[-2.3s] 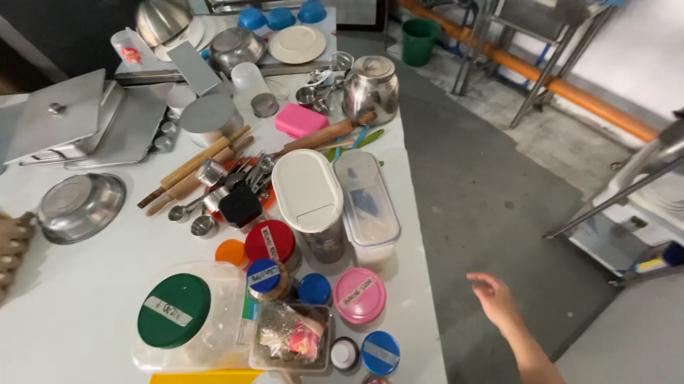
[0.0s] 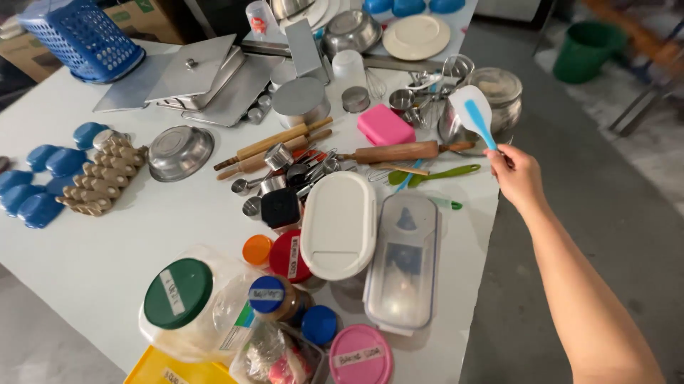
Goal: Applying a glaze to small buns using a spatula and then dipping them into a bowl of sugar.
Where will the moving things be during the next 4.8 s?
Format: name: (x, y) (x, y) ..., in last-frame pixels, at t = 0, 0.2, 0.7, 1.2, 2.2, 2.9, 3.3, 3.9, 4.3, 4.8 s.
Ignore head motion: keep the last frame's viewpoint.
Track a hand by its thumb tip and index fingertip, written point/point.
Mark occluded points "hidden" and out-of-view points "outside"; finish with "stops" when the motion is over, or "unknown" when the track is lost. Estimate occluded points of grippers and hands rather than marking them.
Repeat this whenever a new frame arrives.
blue-handled spatula with translucent white head: (488, 140) (536, 203) (198, 338) outside outside outside outside outside outside outside
right hand: (491, 153)/(487, 153) (537, 210)/(532, 205) (234, 335)/(246, 308) outside outside outside outside outside outside outside

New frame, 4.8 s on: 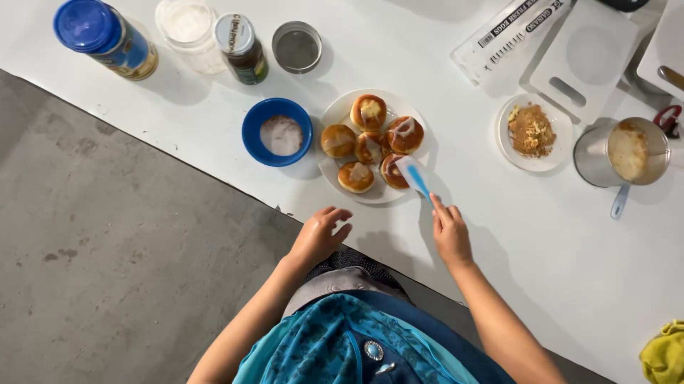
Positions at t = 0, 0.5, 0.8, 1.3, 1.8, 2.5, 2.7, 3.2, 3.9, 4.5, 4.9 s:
blue-handled spatula with translucent white head: (431, 199) (436, 194) (436, 214) (434, 183) (432, 204) (451, 211) (433, 194) (436, 190) (451, 191) (444, 180) (437, 173)
small golden-brown bun: (395, 172) (395, 172) (395, 172) (395, 172) (395, 172) (397, 167) (396, 168) (398, 167) (401, 168) (389, 157) (375, 146)
left hand: (348, 229)/(349, 219) (372, 230)/(371, 221) (373, 227)/(372, 218) (383, 219)/(382, 209) (391, 202)/(377, 190) (405, 181)/(381, 167) (404, 182)/(380, 167) (401, 183)/(386, 161) (394, 187)/(390, 159) (382, 160)/(377, 156) (357, 146)/(366, 146)
right hand: (434, 215)/(431, 196) (439, 214)/(439, 193) (438, 227)/(433, 207) (437, 197)/(430, 178) (439, 218)/(437, 202) (454, 226)/(451, 210) (436, 209)/(435, 192) (442, 200)/(439, 185) (455, 201)/(450, 189) (450, 188)/(447, 176) (443, 187)/(437, 172)

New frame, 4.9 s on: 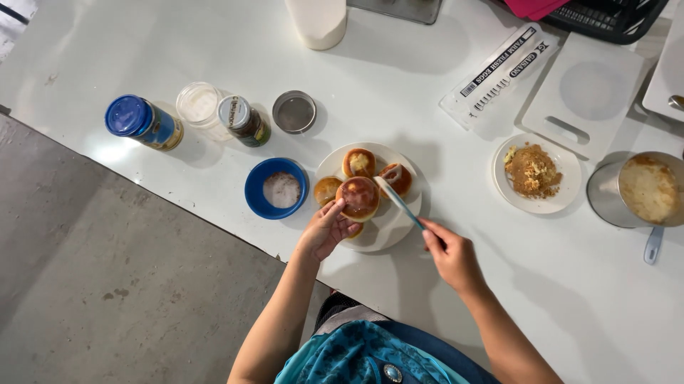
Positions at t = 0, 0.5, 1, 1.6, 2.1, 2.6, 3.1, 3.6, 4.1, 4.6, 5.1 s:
blue-handled spatula with translucent white head: (418, 223) (422, 237) (403, 228) (392, 233) (382, 241) (377, 227) (356, 240) (415, 252) (439, 235) (432, 233) (436, 218)
small golden-brown bun: (358, 198) (343, 194) (334, 198) (340, 193) (324, 187) (306, 192) (299, 192) (325, 187) (350, 186) (365, 194) (369, 218)
left hand: (340, 200)/(351, 198) (319, 190)/(343, 190) (328, 196)/(326, 179) (325, 186)/(339, 179) (321, 185)/(320, 171) (319, 201)/(310, 171) (298, 207)/(308, 174) (319, 187)/(337, 177) (333, 187)/(354, 185) (342, 193)/(355, 170) (341, 214)/(363, 174)
right hand: (424, 237)/(419, 222) (421, 252)/(418, 232) (408, 245)/(404, 223) (397, 250)/(395, 226) (387, 261)/(383, 238) (378, 237)/(374, 213) (365, 257)/(350, 230) (422, 267)/(411, 244) (441, 247)/(438, 225) (436, 246)/(434, 223) (441, 234)/(437, 210)

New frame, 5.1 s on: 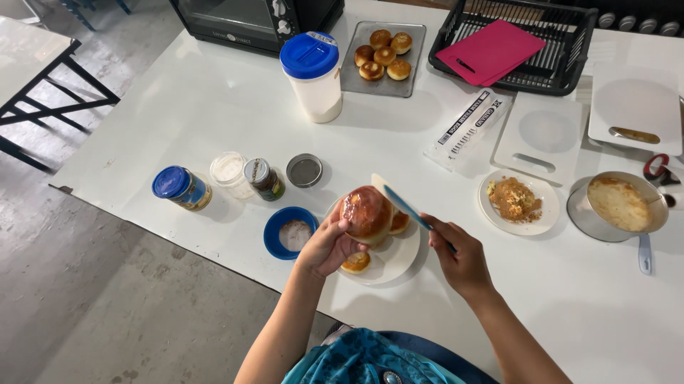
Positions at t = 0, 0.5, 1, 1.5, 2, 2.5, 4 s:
blue-handled spatula with translucent white head: (424, 223) (429, 235) (435, 231) (439, 242) (439, 241) (414, 257) (376, 235)
small golden-brown bun: (366, 213) (370, 205) (370, 223) (357, 227) (359, 233) (345, 225) (346, 223)
left hand: (345, 220)/(361, 193) (343, 204)/(362, 195) (354, 221)/(364, 195) (351, 230)/(350, 203) (360, 243)/(351, 213) (346, 236)/(343, 205) (346, 218)/(354, 205)
right hand: (431, 236)/(424, 216) (433, 247)/(425, 231) (437, 248)/(432, 225) (442, 254)/(436, 236) (440, 248)/(432, 230) (412, 259)/(407, 242) (378, 249)/(376, 225)

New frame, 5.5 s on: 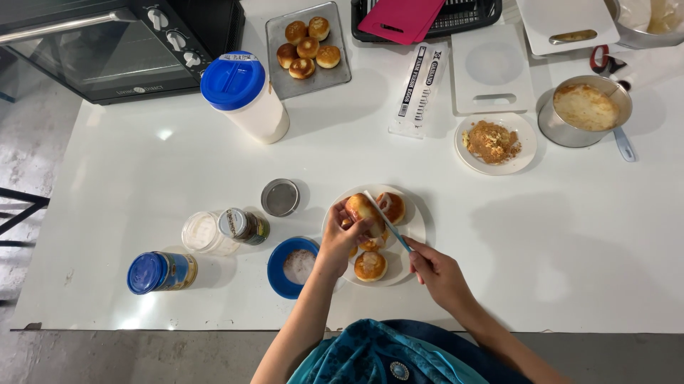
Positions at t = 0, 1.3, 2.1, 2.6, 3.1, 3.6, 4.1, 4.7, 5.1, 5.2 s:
blue-handled spatula with translucent white head: (405, 244) (412, 250) (416, 244) (393, 243) (403, 247) (415, 236) (416, 253) (452, 250) (445, 255) (451, 260)
small golden-brown bun: (364, 214) (327, 238) (349, 234) (353, 234) (353, 221) (361, 222) (353, 222) (368, 230) (383, 230) (383, 229)
left hand: (368, 219)/(353, 204) (310, 236)/(327, 232) (328, 228)/(352, 222) (332, 233)/(352, 226) (333, 216)/(359, 213) (337, 217)/(363, 212) (333, 215)/(364, 211) (345, 223)/(376, 222) (369, 228)/(386, 226) (370, 226)/(389, 226)
right hand: (413, 257)/(404, 240) (416, 257)/(407, 244) (417, 255)/(410, 240) (401, 255)/(396, 242) (411, 254)/(403, 240) (417, 245)/(409, 230) (420, 261)/(413, 245) (451, 259)/(446, 244) (450, 262)/(440, 246) (455, 268)/(445, 251)

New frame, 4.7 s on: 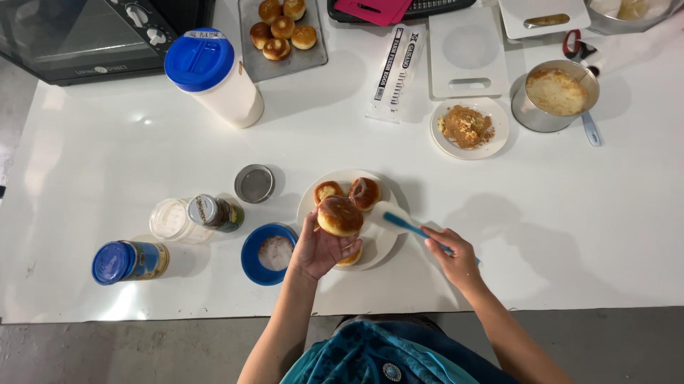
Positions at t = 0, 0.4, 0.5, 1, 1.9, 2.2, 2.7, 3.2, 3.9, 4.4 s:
blue-handled spatula with translucent white head: (423, 235) (414, 239) (420, 244) (421, 231) (418, 224) (444, 236) hidden hidden hidden hidden
small golden-brown bun: (340, 215) (355, 216) (355, 215) (362, 216) (375, 233) hidden hidden hidden hidden hidden
left hand: (316, 208)/(348, 208) (341, 213)/(359, 211) (342, 211)/(361, 212) (338, 208)/(372, 209) (387, 254)/(375, 213) unknown
right hand: (422, 243)/(418, 229) (419, 246)/(409, 231) (424, 252)/(415, 236) (428, 239)/(421, 225) (430, 233)/(423, 222) (504, 295)/(508, 277) outside outside outside unknown

